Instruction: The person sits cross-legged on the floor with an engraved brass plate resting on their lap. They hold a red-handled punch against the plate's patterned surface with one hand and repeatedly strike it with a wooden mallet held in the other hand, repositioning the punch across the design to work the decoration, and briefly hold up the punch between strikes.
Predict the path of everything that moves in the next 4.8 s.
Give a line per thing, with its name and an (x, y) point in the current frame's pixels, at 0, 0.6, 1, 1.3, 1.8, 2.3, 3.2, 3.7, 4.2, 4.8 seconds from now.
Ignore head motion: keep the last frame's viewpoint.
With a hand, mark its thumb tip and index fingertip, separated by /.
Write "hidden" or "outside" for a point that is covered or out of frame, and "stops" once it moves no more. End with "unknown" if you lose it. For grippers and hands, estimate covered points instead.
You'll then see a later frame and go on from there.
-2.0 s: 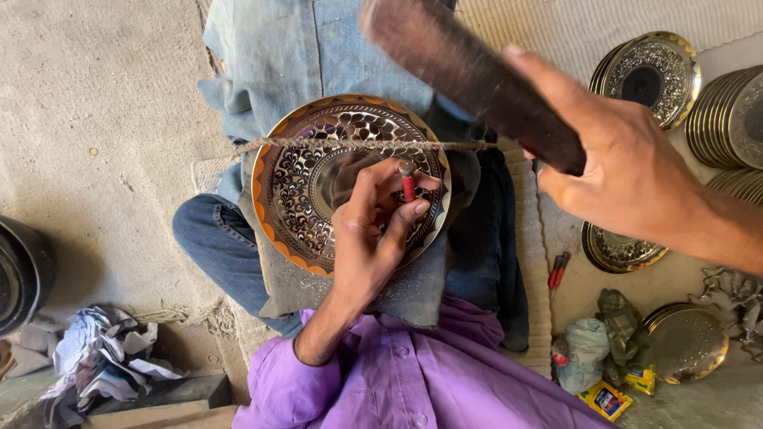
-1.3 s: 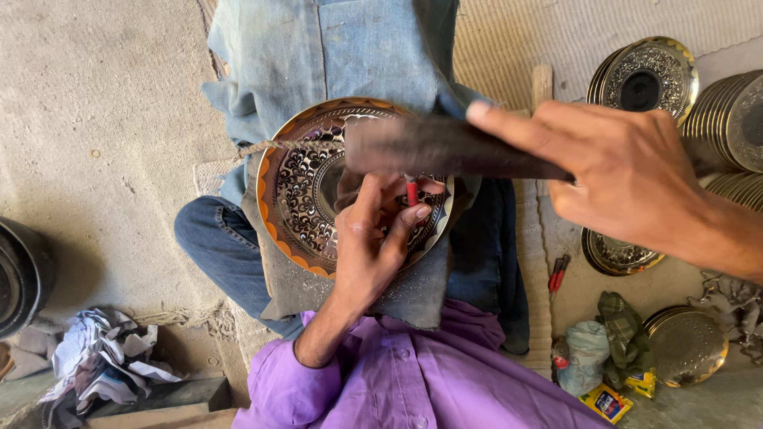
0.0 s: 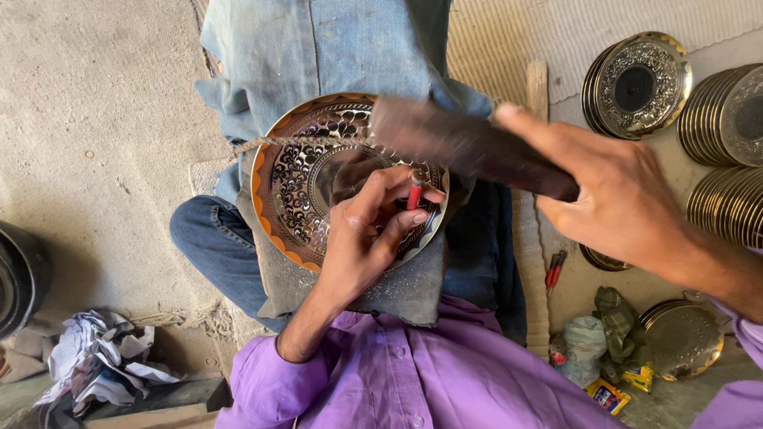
dark wooden mallet: (475, 148) (479, 155) (483, 152) (518, 111) (579, 72) (508, 148) (472, 171) (523, 124) (478, 176) (608, 99)
left hand: (421, 213)/(415, 169) (421, 213)/(415, 176) (421, 214)/(423, 178) (418, 211)/(420, 175) (419, 210)/(413, 172) (411, 216)/(398, 174) (404, 222)/(418, 186) (408, 222)/(418, 180) stops
right hand: (548, 190)/(513, 110) (550, 190)/(503, 123) (552, 183)/(511, 117) (547, 193)/(546, 85) (548, 178)/(602, 50) (531, 204)/(540, 124) (543, 200)/(501, 139) (530, 209)/(548, 106) (553, 200)/(502, 145) (547, 186)/(611, 93)

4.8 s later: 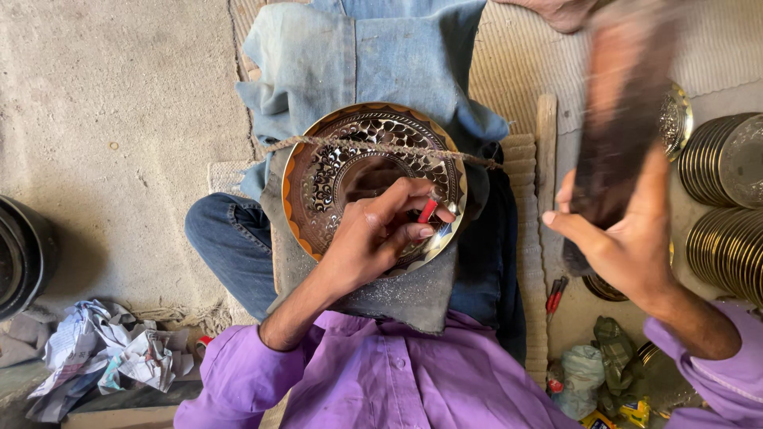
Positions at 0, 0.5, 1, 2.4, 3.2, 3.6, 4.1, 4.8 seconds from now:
dark wooden mallet: (616, 131) (584, 212) (575, 223) (413, 153) (415, 122) (413, 139) (426, 176) (430, 155)
red-handled metal punch: (427, 211) hidden hidden (375, 218) (377, 217) (379, 216) (380, 216) (385, 214)
left hand: (422, 229)/(433, 191) outside/(308, 411) outside (389, 229)/(371, 201) (386, 225)/(369, 201) (387, 224)/(373, 197) (390, 224)/(376, 194) (393, 222)/(383, 189)
right hand: (555, 209)/(619, 126) (497, 229)/(533, 211) (483, 230)/(556, 193) (493, 197)/(441, 127) (489, 186)/(456, 91) (492, 197)/(443, 108) (505, 196)/(435, 140) (521, 196)/(459, 123)

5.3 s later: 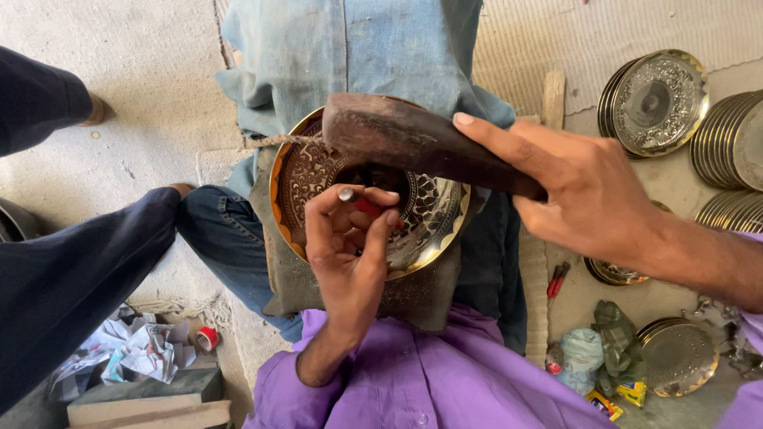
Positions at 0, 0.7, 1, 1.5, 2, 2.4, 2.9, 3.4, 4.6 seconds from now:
dark wooden mallet: (432, 144) (382, 139) (388, 135) (408, 151) (422, 166) (430, 168) (411, 128) (423, 170) (615, 166)
red-handled metal punch: (366, 207) (379, 209) (379, 209) (381, 208) (383, 209) (383, 210) (386, 208) (382, 213) (328, 218)
left hand: (390, 213)/(360, 191) (395, 216)/(370, 196) (396, 217)/(371, 194) (394, 216)/(374, 196) (396, 215)/(376, 200) (395, 217)/(378, 203) (394, 217)/(383, 193) (391, 214)/(373, 196) (350, 221)/(309, 207)
right hand: (519, 183)/(462, 113) (504, 173)/(448, 94) (499, 177)/(418, 96) (519, 183)/(424, 110) (528, 182)/(423, 119) (532, 164)/(433, 137) (537, 162)/(430, 144) (534, 158)/(417, 140) (504, 223)/(537, 186)

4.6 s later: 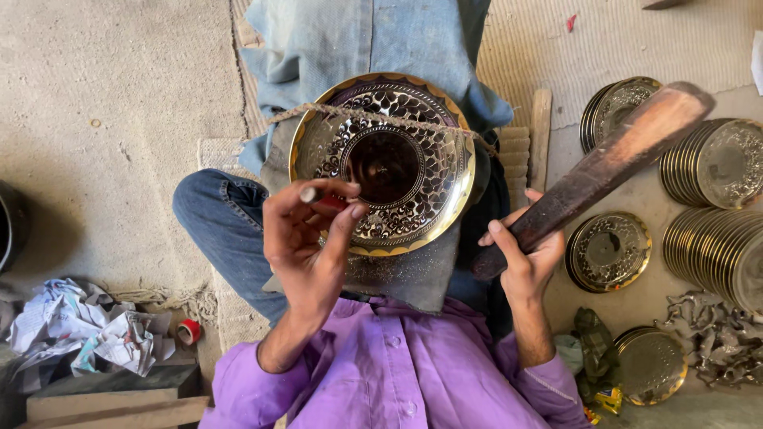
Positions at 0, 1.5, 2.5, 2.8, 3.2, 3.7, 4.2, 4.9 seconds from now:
dark wooden mallet: (596, 173) (513, 100) (549, 196) (541, 168) (529, 134) (446, 126) (415, 141) (436, 110)
red-handled metal punch: (331, 201) (361, 163) (361, 177) (348, 186) (353, 184) (359, 187) stops
left hand: (352, 207)/(315, 188) (370, 173)/(358, 154) (369, 195)/(355, 160) (362, 197)/(339, 167) (364, 201)/(351, 168) (365, 200)/(355, 170) stops
right hand: (494, 223)/(525, 190) (462, 185)/(485, 163) (473, 213)/(495, 207) (486, 227)/(515, 214) (492, 210)/(542, 152) (488, 180)/(517, 114) (486, 183)/(448, 115) (488, 184)/(454, 114)

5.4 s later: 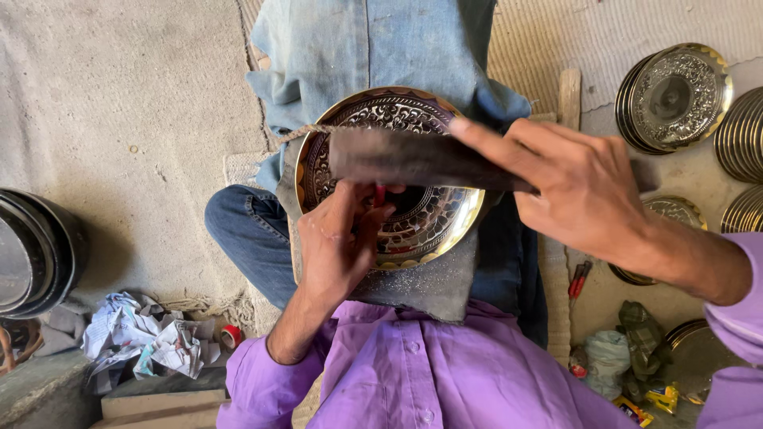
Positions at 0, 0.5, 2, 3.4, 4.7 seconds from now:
dark wooden mallet: (441, 161) (458, 116) (576, 232) (502, 224) (535, 225)
red-handled metal punch: (380, 194) (382, 195) (432, 210) (440, 225) (446, 223)
left hand: (384, 207)/(376, 182) (382, 209)/(379, 181) (419, 225)/(454, 192) (425, 243)/(468, 223) (430, 242)/(469, 218)
right hand: (513, 179)/(472, 110) (517, 182)/(475, 115) (498, 244)/(516, 243) (523, 252)/(547, 230) (527, 253)/(561, 223)

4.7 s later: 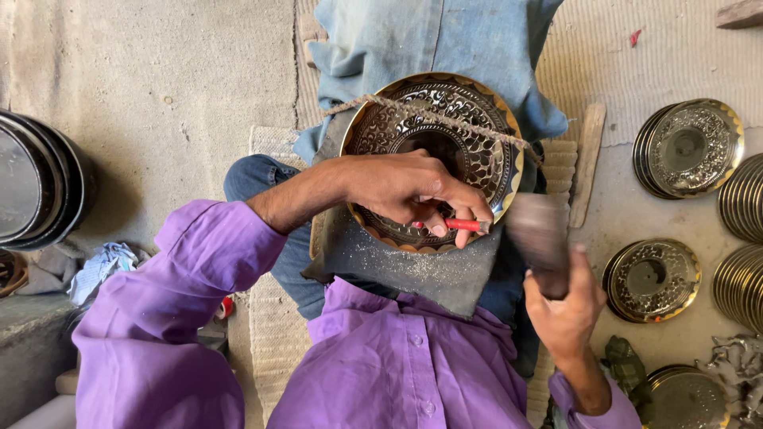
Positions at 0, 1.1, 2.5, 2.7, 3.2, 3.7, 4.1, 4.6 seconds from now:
dark wooden mallet: (542, 244) (581, 244) (593, 227) (591, 227) (528, 227) (629, 243) (570, 253) (517, 203)
red-handled metal punch: (463, 224) (463, 211) (463, 216) (466, 216) (464, 217) (465, 210) (420, 175) (418, 193)
left hand: (444, 240)/(485, 223) (441, 217)/(489, 205) (435, 220)/(491, 208) (434, 219)/(489, 210) (430, 216)/(492, 206) (442, 218)/(487, 204) (424, 195)/(430, 158) (415, 209)/(421, 176)
right hand: (529, 272)/(569, 246) (522, 264)/(594, 245) (523, 250)/(581, 214) (531, 249)/(585, 215) (541, 256)/(565, 221) (540, 248)/(596, 226) (499, 252)/(532, 242) (519, 247)/(561, 197)

